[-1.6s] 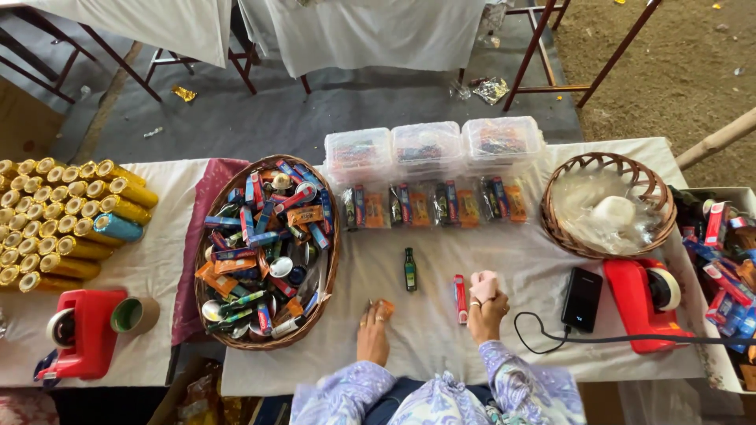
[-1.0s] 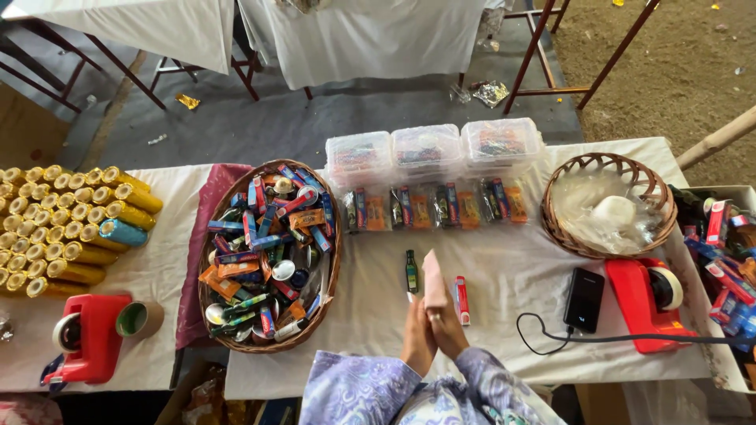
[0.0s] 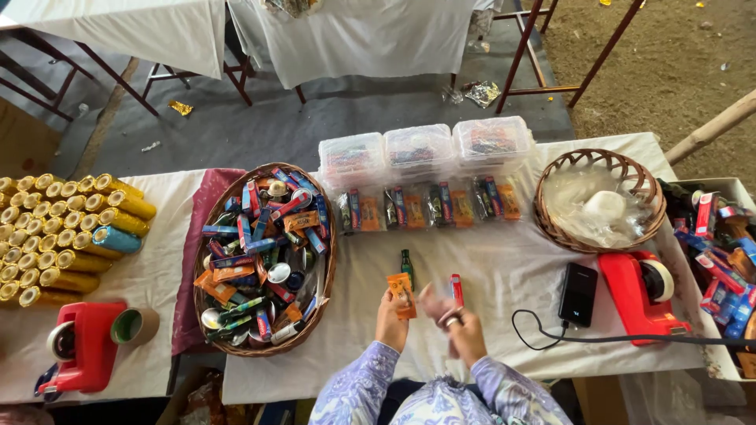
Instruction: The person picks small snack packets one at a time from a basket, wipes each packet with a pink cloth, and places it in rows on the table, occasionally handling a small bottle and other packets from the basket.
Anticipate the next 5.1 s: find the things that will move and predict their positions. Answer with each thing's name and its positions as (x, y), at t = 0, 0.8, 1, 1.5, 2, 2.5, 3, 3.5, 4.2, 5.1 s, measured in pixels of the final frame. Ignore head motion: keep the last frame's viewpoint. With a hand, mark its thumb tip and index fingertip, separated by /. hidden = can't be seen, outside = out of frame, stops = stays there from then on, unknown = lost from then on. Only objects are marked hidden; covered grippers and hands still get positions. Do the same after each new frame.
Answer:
pink cloth: (437, 307) (449, 302) (426, 304) (415, 319) (459, 324) (474, 327) (444, 317) (518, 289) (510, 245) (510, 245)
orange snack packet: (402, 295) (424, 310) (423, 309) (415, 300) (448, 351) (410, 305) (419, 301) stops
left hand: (401, 296)/(406, 286) (419, 311)/(423, 290) (416, 308)/(436, 305) (393, 292)/(421, 296) (451, 336)/(443, 327) (413, 319)/(399, 305) (400, 353)/(396, 347) (391, 346)/(394, 341) (388, 343)/(390, 343) (393, 341)/(394, 338)
right hand: (449, 318)/(440, 314) (460, 303)/(449, 299) (426, 325)/(422, 306) (418, 341)/(410, 330) (462, 329)/(457, 322) (478, 315)/(491, 305) (446, 311)/(446, 290) (531, 305)/(549, 287) (562, 225)/(561, 221) (556, 231)/(554, 226)

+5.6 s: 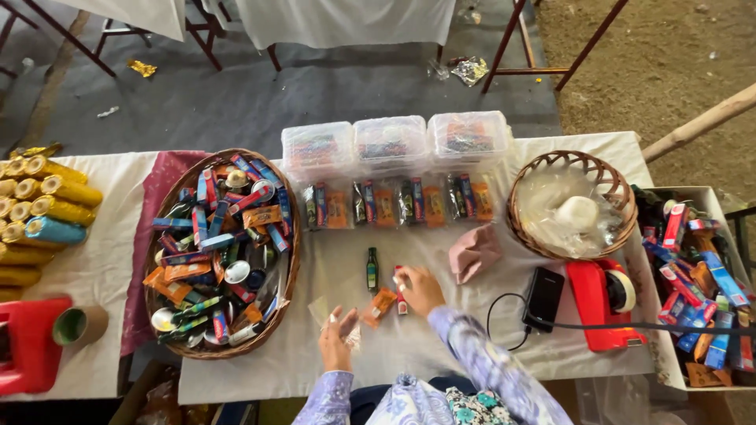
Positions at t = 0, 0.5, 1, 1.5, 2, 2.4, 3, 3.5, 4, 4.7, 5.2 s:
small dark green bottle: (372, 270) (401, 248) (405, 301) (389, 325) (366, 340) (373, 344) (385, 347) (393, 351) (380, 350) (370, 353) (371, 344)
small red and blue box: (400, 292) (400, 292) (400, 292) (400, 292) (398, 290) (406, 275) (411, 296) (408, 323) (390, 335) (382, 358) (382, 350)
small clear plastic bag: (335, 321) (360, 314) (391, 317) (392, 333) (368, 325) (376, 336) (389, 342) (397, 347) (384, 339) (376, 347) (376, 338)
left hand: (336, 320)/(339, 308) (355, 321)/(360, 311) (390, 328)/(395, 312) (395, 338)/(404, 329) (368, 329)/(367, 314) (381, 336)/(376, 315) (398, 348)/(399, 325) (409, 346)/(411, 332) (386, 335)/(392, 323) (384, 342)/(382, 332) (373, 330)/(372, 315)
right hand: (397, 282)/(398, 278) (394, 257)/(405, 238) (400, 300)/(404, 274) (395, 305)/(395, 298) (401, 307)/(409, 289) (423, 288)/(421, 276) (405, 311)/(426, 262) (412, 300)/(413, 288) (393, 307)/(396, 295) (393, 293)/(385, 292) (402, 311)/(401, 298)

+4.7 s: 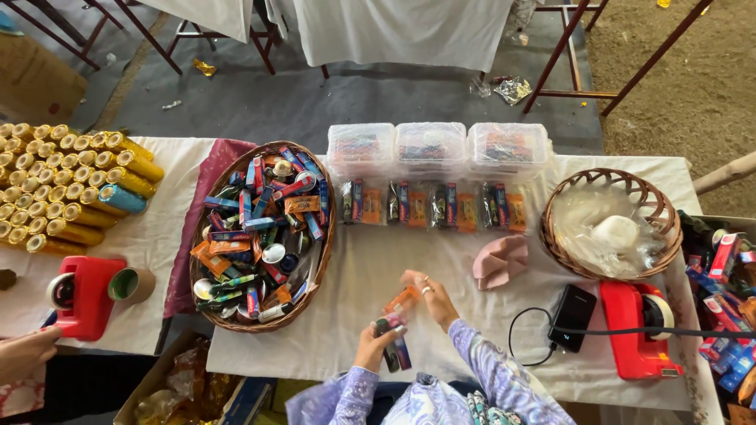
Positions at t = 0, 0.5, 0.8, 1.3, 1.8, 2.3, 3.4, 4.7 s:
orange snack packet: (402, 300) (408, 298) (455, 265) (451, 263) (452, 281) (431, 299) (438, 317) (436, 321)
small dark green bottle: (386, 346) (388, 337) (394, 332) (406, 319) (406, 321) (403, 322) (408, 317) (410, 324)
small red and blue box: (399, 344) (400, 335) (406, 328) (418, 317) (421, 320) (416, 320) (421, 318) (422, 322)
small clear plastic bag: (393, 338) (394, 329) (398, 324) (411, 314) (415, 316) (416, 317) (422, 317) (423, 321)
left hand: (401, 333)/(400, 324) (392, 320)/(392, 306) (401, 316)/(401, 301) (419, 311)/(420, 293) (422, 318)/(425, 300) (413, 319)/(416, 300) (400, 310)/(400, 307) (403, 316)/(399, 296)
right hand: (414, 287)/(406, 285) (421, 307)/(421, 295) (463, 265)/(456, 260) (462, 276)/(468, 259) (461, 279)/(452, 275) (435, 309)/(426, 288) (446, 302)/(442, 297) (439, 313)/(435, 299)

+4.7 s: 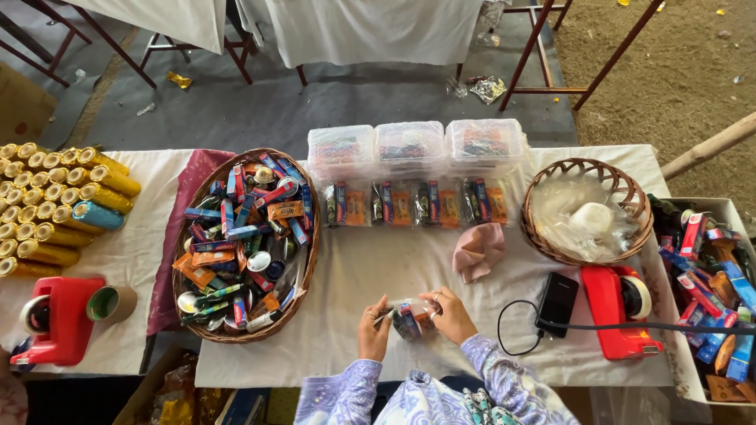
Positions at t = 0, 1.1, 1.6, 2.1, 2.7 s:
orange snack packet: (424, 318) (433, 299) (406, 214) (407, 210) (407, 205)
small dark green bottle: (398, 322) (405, 297) (376, 205) (373, 197) (373, 197)
small red and blue box: (410, 320) (416, 295) (389, 206) (387, 196) (387, 196)
small clear plastic bag: (411, 319) (418, 294) (392, 209) (389, 199) (389, 199)
left hand: (391, 315)/(386, 295) (362, 329)/(346, 311) (371, 332)/(352, 314) (371, 334)/(352, 315) (365, 330)/(347, 309)
right hand: (427, 309)/(422, 296) (434, 273)/(433, 274) (410, 189)/(408, 192) (404, 194)/(416, 183) (467, 281)/(469, 268)

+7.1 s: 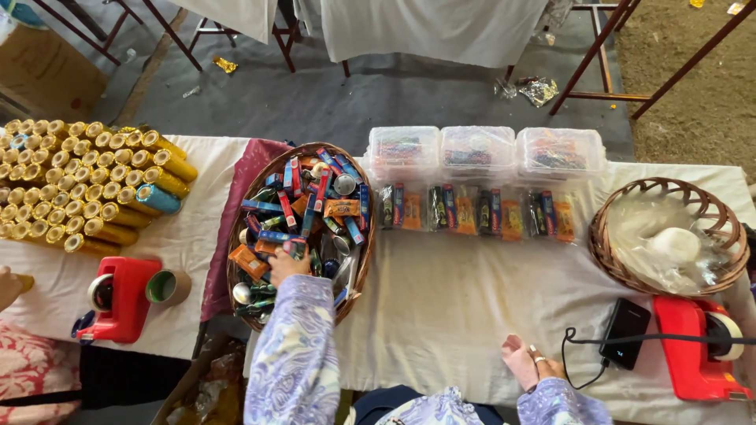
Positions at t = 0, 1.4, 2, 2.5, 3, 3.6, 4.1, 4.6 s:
pink cloth: hidden (450, 305) (476, 326) (446, 295) (435, 305) (347, 196) (477, 299) (503, 278)
left hand: (300, 248)/(282, 251) (429, 300)/(448, 292) (448, 290)/(462, 295) (438, 283)/(440, 282) (470, 291)/(474, 278) (315, 190)/(326, 184) (483, 304)/(486, 290) (531, 358)/(524, 343)

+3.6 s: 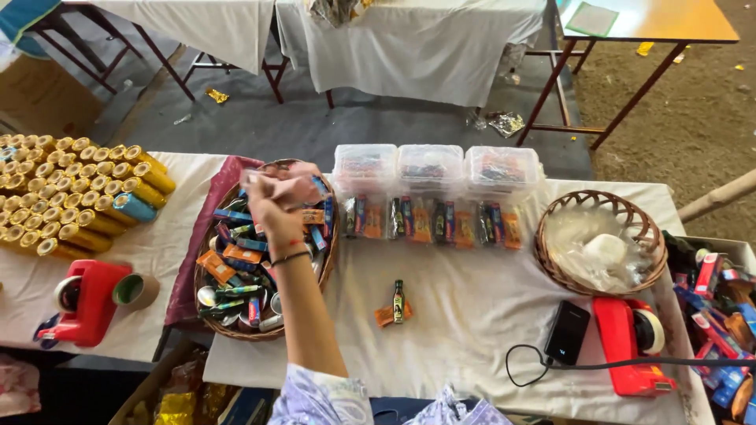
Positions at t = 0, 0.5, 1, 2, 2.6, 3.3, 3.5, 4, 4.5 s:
pink cloth: (289, 187) (412, 284) (447, 273) (496, 244) (428, 305) (437, 273) (425, 276) (423, 297) (412, 300)
small blue and red box: hidden hidden hidden hidden (395, 297) (438, 319) (418, 313) (410, 296) (403, 288)
left hand: (259, 179)/(270, 175) (413, 286)/(419, 275) (460, 338)/(456, 326) outside (382, 287)/(407, 276) (433, 310)/(443, 308) (407, 291)/(422, 295) (406, 291)/(416, 277) (392, 287)/(401, 271)
right hand: outside/(398, 414) (421, 293)/(424, 270) (446, 266)/(448, 267) (505, 230)/(498, 229) (408, 322)/(411, 286) (443, 286)/(444, 260) (430, 310)/(427, 288) (427, 312)/(433, 295) (424, 327)/(409, 302)

